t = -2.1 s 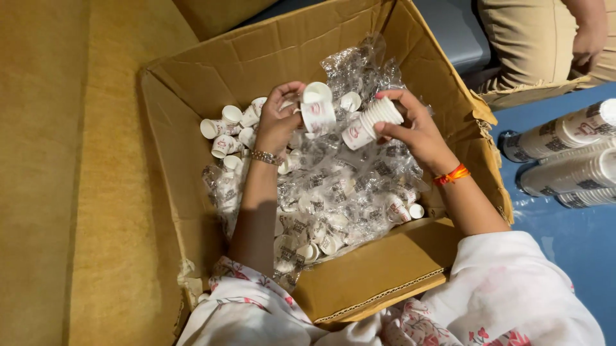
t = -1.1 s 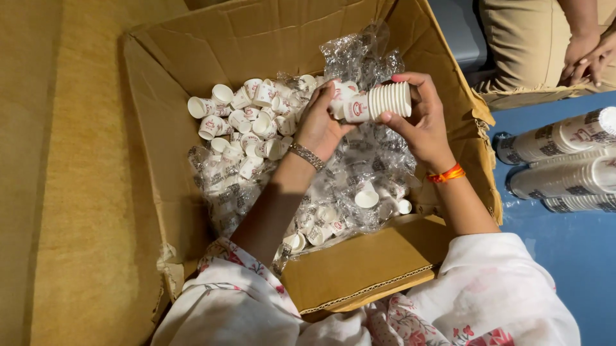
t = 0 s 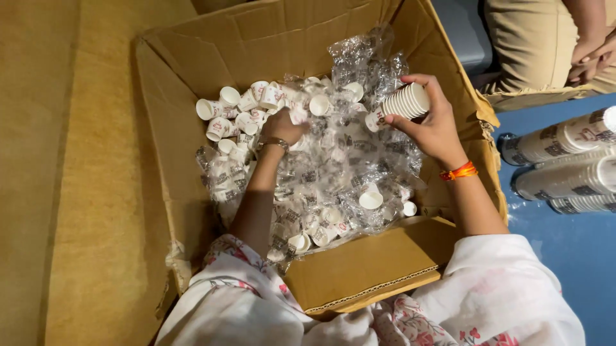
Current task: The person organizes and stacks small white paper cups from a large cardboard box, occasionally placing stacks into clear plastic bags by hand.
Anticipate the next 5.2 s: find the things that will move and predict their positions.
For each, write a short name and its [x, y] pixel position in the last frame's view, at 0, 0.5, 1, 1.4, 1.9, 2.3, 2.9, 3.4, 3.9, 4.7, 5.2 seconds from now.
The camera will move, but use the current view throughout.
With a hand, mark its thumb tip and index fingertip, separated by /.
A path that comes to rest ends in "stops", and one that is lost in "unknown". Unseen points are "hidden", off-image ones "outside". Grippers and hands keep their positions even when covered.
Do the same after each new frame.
stack of white paper cups: [399, 106] [401, 105] [392, 107] [388, 119] [395, 104] [396, 105] [400, 100] [401, 101] [399, 95] [395, 97] [388, 100]
left hand: [309, 125]/[288, 110] [370, 110]/[376, 112] [288, 138]/[279, 121] [378, 147]/[370, 76] [295, 125]/[286, 108] [304, 144]/[290, 128] [364, 105]/[369, 95] [306, 144]/[293, 116] [294, 123]/[288, 122] [349, 99]/[365, 74] [295, 164]/[287, 141]
right hand: [388, 120]/[404, 83] [385, 117]/[410, 83] [382, 120]/[404, 87] [381, 130]/[395, 93] [394, 112]/[427, 75] [399, 107]/[430, 83] [398, 109]/[430, 70] [404, 102]/[431, 70] [402, 95]/[428, 64] [401, 101]/[416, 64] [391, 101]/[410, 69]

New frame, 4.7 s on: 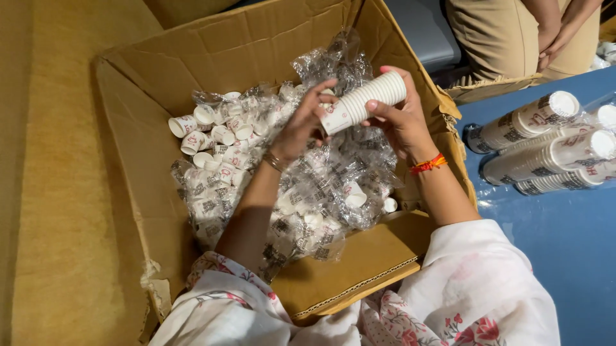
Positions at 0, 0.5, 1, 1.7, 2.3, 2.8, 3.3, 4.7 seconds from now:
stack of white paper cups: [363, 103] [357, 106] [357, 109] [365, 104] [354, 112] [376, 99] [370, 108] [382, 102]
clear plastic sleeve: hidden hidden hidden [308, 95] [283, 69] [267, 78] [304, 85] [304, 85]
left hand: [319, 107]/[333, 82] [275, 172]/[265, 150] [310, 152]/[306, 126] [302, 121]/[300, 107] [308, 103]/[329, 107] [305, 114]/[303, 117] [325, 170]/[315, 160] [292, 147]/[268, 120]
right hand: [368, 106]/[380, 72] [360, 107]/[375, 76] [361, 110]/[377, 77] [364, 105]/[381, 74] [351, 124]/[374, 81] [385, 95]/[394, 68] [373, 107]/[384, 77] [403, 87]/[407, 75]

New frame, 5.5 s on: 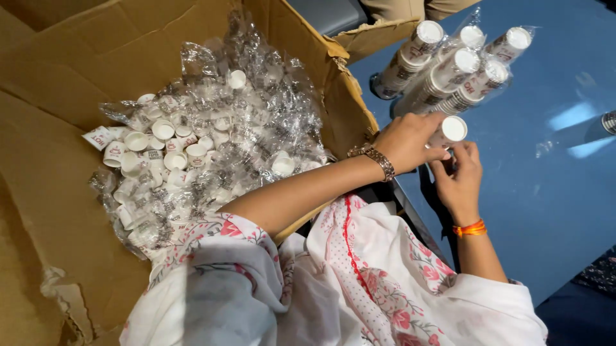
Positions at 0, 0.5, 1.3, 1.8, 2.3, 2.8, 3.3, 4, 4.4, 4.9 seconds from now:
stack of white paper cups: [443, 135] [421, 137] stops
small white paper cup: hidden hidden [307, 132] [299, 138] [289, 141] [296, 130] [392, 125] [399, 142] [474, 99] hidden
small white paper cup: hidden hidden hidden hidden hidden hidden [251, 109] [355, 148] [338, 136] [349, 145]
left hand: [446, 155]/[441, 122] [339, 96]/[340, 91] [299, 130]/[304, 118] [229, 116]/[231, 122] [246, 118]/[243, 89] [252, 101]/[248, 96] [265, 110]/[259, 101] [355, 147]/[371, 132] [339, 121]/[353, 120] [363, 155]/[345, 98]
right hand: [433, 160]/[441, 153] [449, 165]/[461, 143] [296, 150]/[294, 118] [300, 142]/[298, 126] [289, 146]/[286, 129] [295, 135]/[296, 119] [392, 137]/[404, 109] [393, 170]/[401, 112] [458, 120]/[478, 91] [359, 166]/[363, 123]

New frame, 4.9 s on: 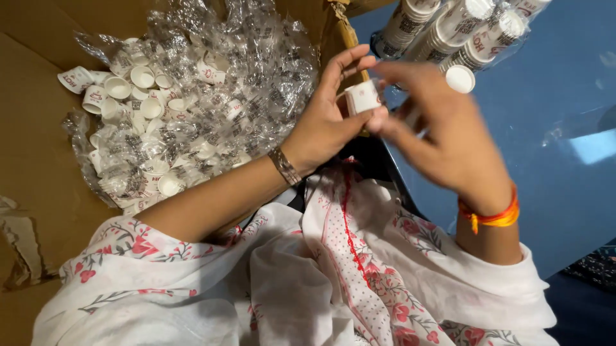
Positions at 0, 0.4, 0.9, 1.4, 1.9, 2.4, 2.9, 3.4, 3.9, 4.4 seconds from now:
stack of white paper cups: [445, 88] [445, 88] [445, 88] [473, 126] [429, 124] [469, 93] stops
small white paper cup: [363, 98] [488, 52] [557, 89] [507, 110] hidden hidden hidden hidden hidden hidden
clear plastic sleeve: hidden hidden hidden hidden hidden [305, 59] [346, 76] [270, 60] hidden hidden
clear plastic sleeve: hidden hidden hidden hidden hidden hidden hidden hidden [361, 103] [372, 137]
left hand: [377, 113]/[364, 49] [338, 67]/[333, 23] [300, 94]/[296, 65] [449, 155]/[448, 126] [369, 65]/[370, 51] [307, 46]/[299, 18] [332, 60]/[328, 53] outside [355, 48]/[364, 61] [353, 73]/[378, 66]
right hand: [372, 120]/[382, 71] [460, 56]/[511, 45] [556, 83]/[573, 76] [504, 97]/[495, 100] [433, 129]/[434, 95] [423, 90]/[439, 57] [362, 110]/[359, 65] [359, 127]/[347, 94] [402, 114]/[399, 95] [386, 119]/[398, 123]

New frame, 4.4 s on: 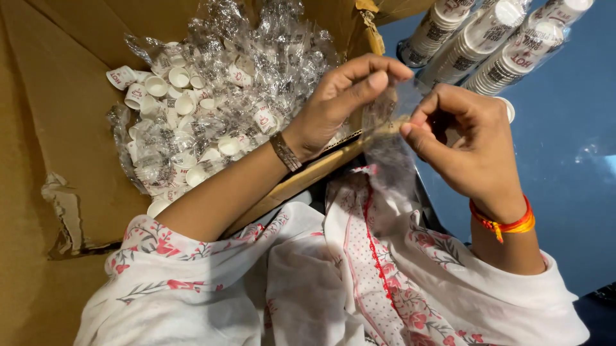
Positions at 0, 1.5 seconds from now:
stack of white paper cups: [503, 111] [461, 133]
clear plastic sleeve: [393, 144] [505, 106]
left hand: [378, 80]/[404, 74] [420, 138]/[422, 137]
right hand: [408, 127]/[420, 131] [466, 148]/[461, 129]

